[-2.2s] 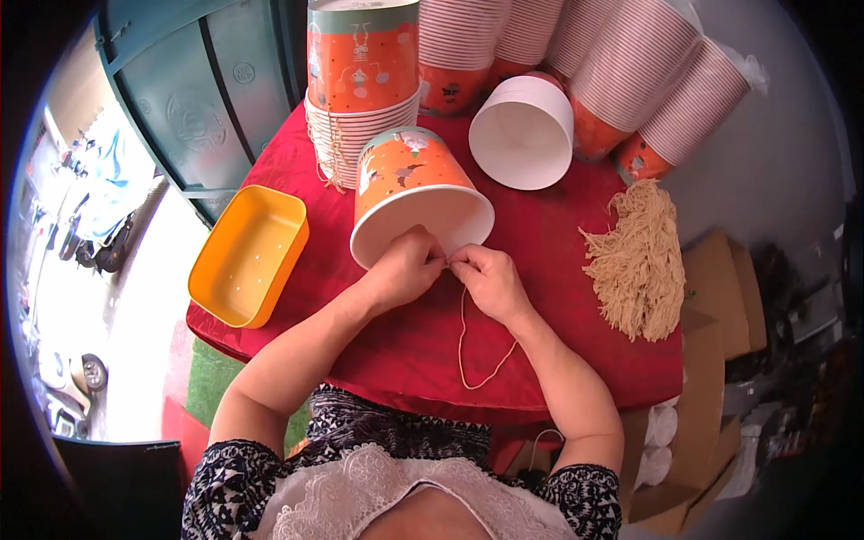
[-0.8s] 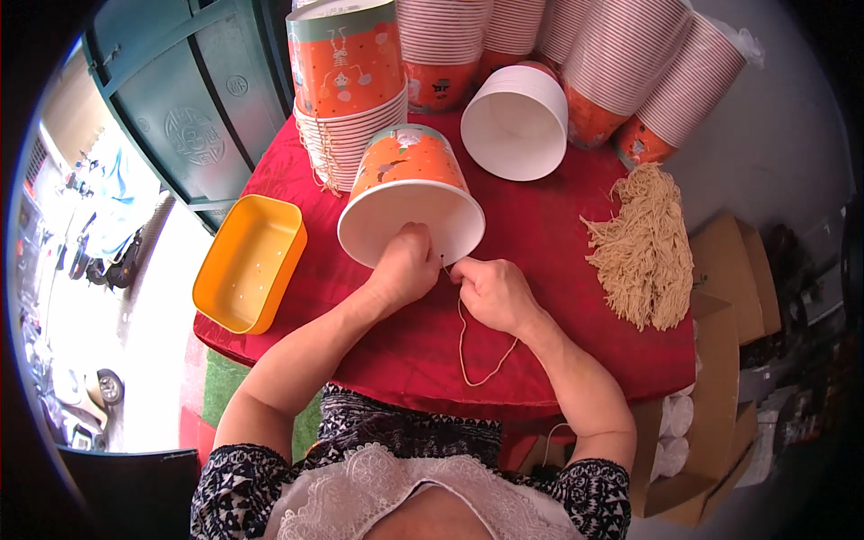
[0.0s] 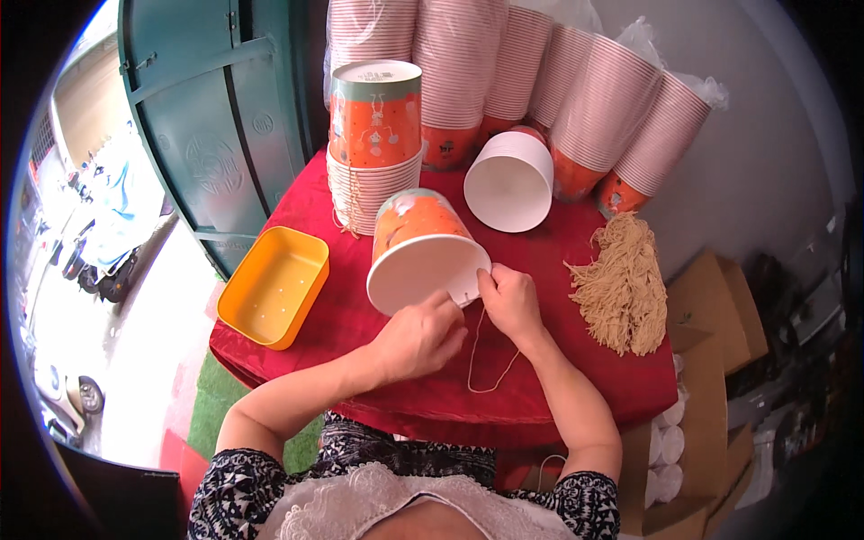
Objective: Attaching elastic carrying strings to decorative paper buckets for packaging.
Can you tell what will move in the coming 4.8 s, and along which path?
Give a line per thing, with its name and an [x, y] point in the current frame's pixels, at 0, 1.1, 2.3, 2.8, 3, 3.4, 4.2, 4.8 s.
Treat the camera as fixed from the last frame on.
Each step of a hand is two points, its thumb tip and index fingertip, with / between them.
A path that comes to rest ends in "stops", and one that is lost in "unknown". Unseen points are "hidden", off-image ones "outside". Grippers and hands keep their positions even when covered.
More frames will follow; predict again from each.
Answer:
orange printed paper bucket: [424, 252] [423, 284] [396, 263] stops
tan elastic string: [471, 367] [488, 297] [450, 291] [429, 309] [424, 303] [446, 273] [438, 279] [440, 278]
left hand: [456, 336]/[455, 326] [355, 297]/[377, 232] [446, 374]/[444, 364] [430, 377]/[427, 370] [407, 363]/[411, 355] [368, 344]/[374, 338] [351, 337]/[358, 326] [395, 288]/[419, 272]
right hand: [478, 271]/[487, 285] [518, 344]/[521, 337] [516, 335]/[495, 347] [444, 382]/[443, 373] [480, 346]/[481, 346] [447, 340]/[454, 347] [436, 329]/[443, 340] [424, 316]/[433, 318]

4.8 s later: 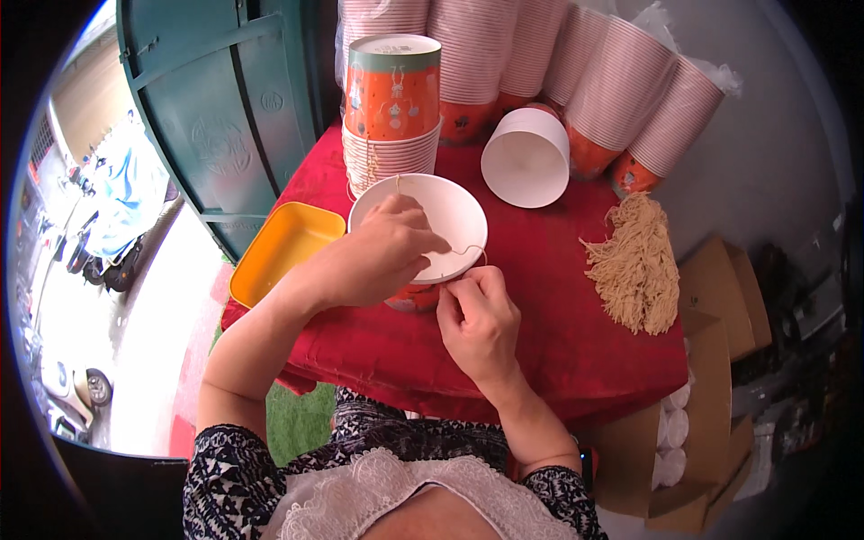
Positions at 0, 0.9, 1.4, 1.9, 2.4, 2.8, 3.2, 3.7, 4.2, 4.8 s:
orange printed paper bucket: [419, 238] [417, 237] [417, 238] [435, 206] [438, 229] [440, 228] [439, 229] [444, 226] [441, 229] [435, 230]
tan elastic string: [463, 251] [464, 252] [464, 256] [428, 220] [450, 257] [460, 253] [453, 258] [464, 261] [444, 319] [435, 321]
left hand: [417, 261]/[441, 246] [435, 278]/[429, 283] [440, 282]/[431, 280] [451, 284]/[445, 276] [452, 287]/[456, 274] [463, 277]/[459, 277] [466, 274]/[459, 282] [472, 286]/[469, 283] [465, 285]/[461, 280] [461, 285]/[458, 279]
right hand: [446, 290]/[455, 292] [443, 291]/[452, 296] [460, 298]/[471, 276] [481, 277]/[483, 274] [484, 278]/[485, 276] [481, 279]/[476, 271] [487, 287]/[480, 274] [479, 296]/[467, 280] [486, 277]/[489, 274] [475, 280]/[480, 280]

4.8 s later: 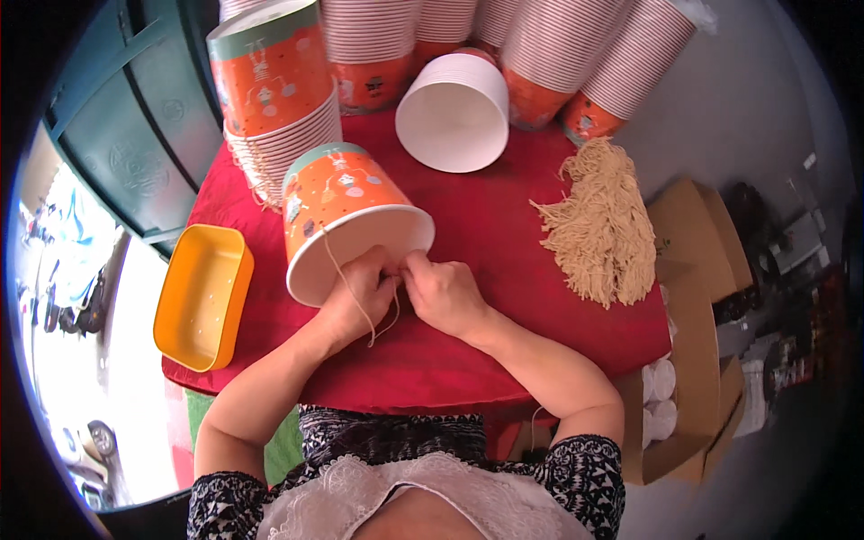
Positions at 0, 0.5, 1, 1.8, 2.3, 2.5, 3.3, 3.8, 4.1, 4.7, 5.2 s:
tan elastic string: [370, 327] [367, 313] [362, 317] [369, 317] [369, 319] [367, 320] [369, 327] [373, 323] [376, 321] [373, 315] [370, 307]
left hand: [394, 280]/[389, 273] [389, 272]/[386, 272] [386, 281]/[386, 275] [381, 278]/[385, 263] [386, 276]/[382, 264] [386, 276]/[382, 263] [389, 275]/[385, 262] [386, 272]/[385, 270] [382, 268]/[381, 266] [379, 268]/[375, 269] [395, 264]/[392, 272]
right hand: [408, 272]/[414, 271] [401, 278]/[411, 276] [408, 264]/[406, 255] [403, 265]/[396, 249] [408, 262]/[395, 243] [407, 266]/[396, 249] [411, 267]/[406, 259] [412, 275]/[411, 268] stops

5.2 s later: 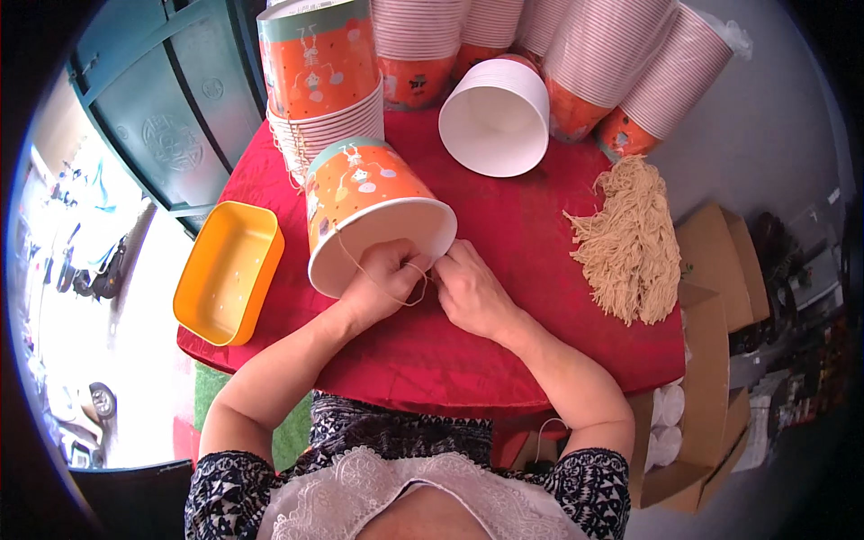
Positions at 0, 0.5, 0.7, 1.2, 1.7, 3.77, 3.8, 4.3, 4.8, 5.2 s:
orange printed paper bucket: [375, 215] [376, 215] [379, 214] [391, 206] [373, 220] [386, 208] stops
tan elastic string: [397, 301] [407, 310] [410, 310] [407, 309] [406, 308] [410, 294] [409, 294] [412, 289] stops
left hand: [426, 261]/[422, 269] [422, 280]/[422, 270] [422, 281]/[423, 272] [422, 282]/[422, 271] [434, 273]/[432, 267] [415, 271]/[416, 262] stops
right hand: [447, 282]/[441, 273] [444, 274]/[436, 270] [444, 276]/[438, 272] [446, 273]/[441, 271] [451, 260]/[455, 251] [438, 267]/[442, 265] [438, 267]/[442, 266] [435, 267]/[439, 262] [435, 272]/[436, 269] [434, 272]/[432, 267]

